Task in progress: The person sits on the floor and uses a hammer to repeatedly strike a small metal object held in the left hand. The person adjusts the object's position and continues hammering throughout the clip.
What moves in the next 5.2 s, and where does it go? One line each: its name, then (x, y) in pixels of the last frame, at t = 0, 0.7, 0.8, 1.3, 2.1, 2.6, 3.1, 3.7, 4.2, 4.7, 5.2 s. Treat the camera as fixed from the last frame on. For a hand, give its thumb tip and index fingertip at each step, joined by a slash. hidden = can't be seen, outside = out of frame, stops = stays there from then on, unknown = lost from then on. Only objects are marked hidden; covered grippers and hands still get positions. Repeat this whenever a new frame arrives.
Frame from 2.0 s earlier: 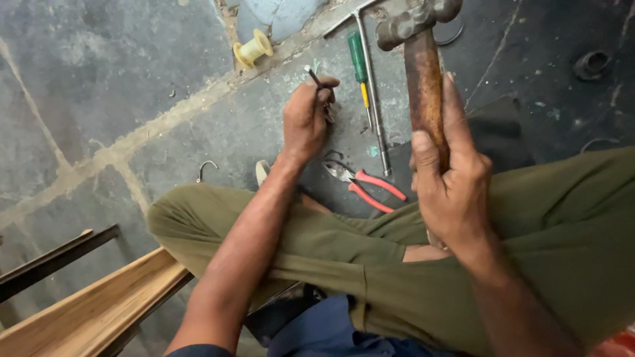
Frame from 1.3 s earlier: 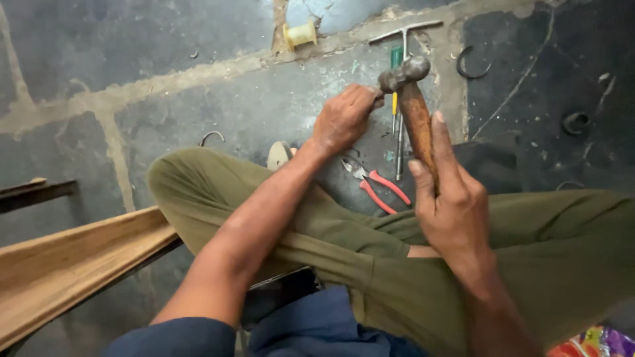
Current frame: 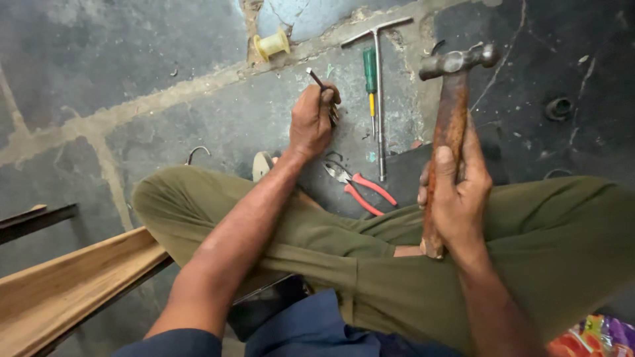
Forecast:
ball-peen hammer with wooden handle: (449, 134) (420, 139) (399, 143) (540, 253) (441, 134) (430, 140) (427, 141) (377, 125) (371, 132) (422, 139) (433, 139)
thin metal punch: (321, 87) (346, 103) (347, 103) (355, 99) (320, 80) (311, 82) (333, 97) (343, 89) (346, 90) (309, 60) (329, 88)
dark cylindrical motor armature: (331, 115) hidden hidden hidden (327, 104) (322, 107) hidden hidden hidden hidden (340, 130)
left hand: (330, 91)/(333, 96) (342, 109)/(346, 101) (342, 108)/(347, 100) (354, 107)/(352, 102) (326, 84)/(330, 85) (316, 86)/(323, 84) (332, 97)/(336, 94) (344, 96)/(343, 87) (342, 94)/(341, 89) (314, 70)/(312, 70) (337, 94)/(338, 99)
right hand: (442, 148)/(458, 112) (410, 168)/(444, 128) (394, 172)/(421, 127) (575, 264)/outside (427, 159)/(454, 120) (420, 165)/(446, 125) (418, 165)/(449, 124) (377, 159)/(395, 112) (379, 164)/(397, 109) (413, 149)/(424, 119) (425, 143)/(431, 114)

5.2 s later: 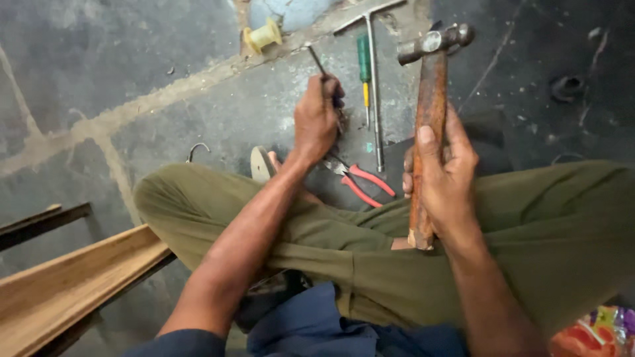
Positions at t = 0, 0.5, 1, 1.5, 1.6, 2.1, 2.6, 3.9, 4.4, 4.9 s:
ball-peen hammer with wooden handle: (430, 124) (443, 126) (439, 126) (437, 124) (439, 123) (429, 119) (431, 120) (401, 126) (431, 119) (412, 125)
thin metal punch: (324, 76) (319, 77) (333, 80) (345, 89) (345, 88) (339, 81) (344, 85) (349, 91) (332, 76) (332, 79)
left hand: (332, 83)/(334, 88) (325, 83)/(332, 79) (337, 91)/(336, 84) (345, 99)/(346, 89) (347, 99)/(348, 89) (342, 93)/(343, 85) (347, 95)/(346, 86) (355, 99)/(352, 88) (336, 83)/(339, 80) (335, 85)/(338, 83)
right hand: (421, 128)/(428, 98) (434, 131)/(444, 94) (431, 130)/(439, 94) (429, 130)/(436, 95) (429, 130)/(438, 94) (412, 147)/(452, 95) (414, 139)/(449, 91) (394, 154)/(427, 101) (417, 143)/(452, 97) (402, 148)/(431, 102)

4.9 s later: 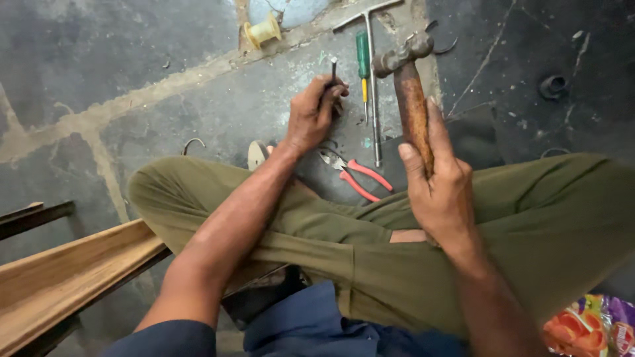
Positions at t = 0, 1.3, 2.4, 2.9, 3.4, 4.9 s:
ball-peen hammer with wooden handle: (415, 124) (407, 117) (394, 122) (420, 118) (414, 114) (357, 98)
thin metal punch: (333, 80) (324, 69) (338, 85) (316, 75) (314, 67) (341, 66)
dark cylindrical motor armature: (335, 108) (334, 102) hidden (332, 94) (328, 85) hidden
left hand: (337, 87)/(340, 85) (333, 81)/(336, 77) (344, 92)/(343, 82) (325, 76)/(330, 71) (324, 70)/(325, 66) (345, 74)/(341, 64)
right hand: (406, 146)/(433, 102) (397, 145)/(428, 98) (386, 152)/(414, 101) (406, 144)/(444, 96) (404, 140)/(437, 96) (364, 131)/(374, 75)

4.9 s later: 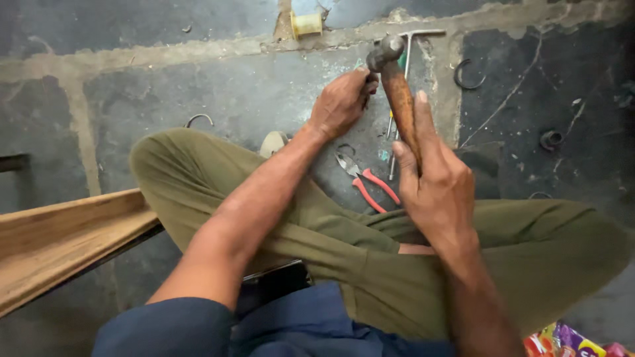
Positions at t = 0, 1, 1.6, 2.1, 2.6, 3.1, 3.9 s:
ball-peen hammer with wooden handle: (403, 114) (454, 127) (449, 126) (441, 140) (472, 152) (456, 155) (439, 155)
thin metal punch: (368, 79) (372, 78) (381, 82) (382, 75) (321, 29) (348, 45) (355, 70)
left hand: (369, 87)/(369, 77) (375, 89)/(375, 83) (381, 92)/(381, 83) (372, 90)/(379, 76) (315, 26)/(329, 22) (360, 54)/(362, 54) (361, 77)/(364, 72)
right hand: (398, 146)/(428, 97) (435, 151)/(480, 113) (430, 157)/(481, 116) (420, 159)/(456, 120) (491, 144)/(471, 140) (474, 144)/(449, 146) (455, 143)/(438, 137)

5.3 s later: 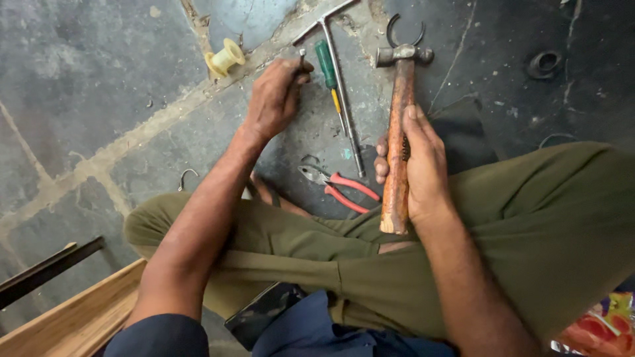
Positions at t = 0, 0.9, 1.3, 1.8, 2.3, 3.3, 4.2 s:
ball-peen hammer with wooden handle: (400, 131) (398, 130) (398, 130) (400, 118) (375, 109) (391, 105) (392, 112)
thin metal punch: (299, 68) (304, 59) (306, 71) (314, 69) (321, 72) (284, 57) (274, 68)
left hand: (304, 77)/(306, 67) (302, 74)/(306, 64) (307, 80)/(310, 70) (311, 78)/(314, 66) (310, 84)/(317, 70) (289, 59)/(287, 52) (283, 78)/(283, 77)
right hand: (410, 111)/(394, 110) (411, 109)/(393, 111) (409, 111)/(392, 116) (395, 118)/(402, 88) (364, 135)/(395, 84) (380, 132)/(411, 83) (378, 126)/(401, 85)

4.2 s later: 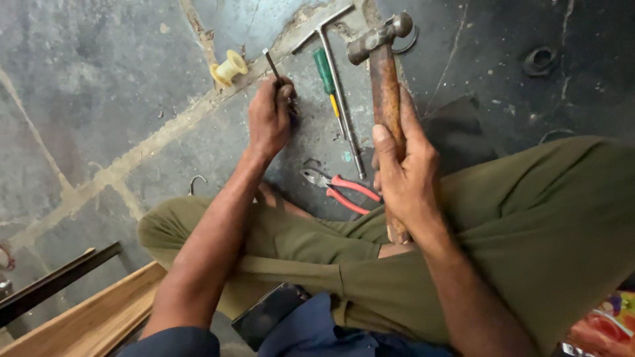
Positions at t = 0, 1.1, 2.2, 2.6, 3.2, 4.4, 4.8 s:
ball-peen hammer with wooden handle: (390, 114) (376, 117) (343, 113) (371, 109) (365, 117) (347, 112) (472, 162)
thin metal punch: (278, 76) (297, 90) (312, 88) (287, 81) (293, 82) (308, 82) (310, 84)
left hand: (286, 86)/(286, 84) (301, 96)/(299, 89) (312, 99)/(310, 89) (294, 89)/(292, 85) (299, 89)/(294, 83) (311, 89)/(304, 84) (312, 90)/(308, 82)
right hand: (377, 129)/(398, 87) (368, 140)/(393, 94) (342, 142)/(357, 86) (364, 136)/(388, 84) (359, 140)/(381, 89) (344, 138)/(362, 85) (423, 153)/(517, 92)

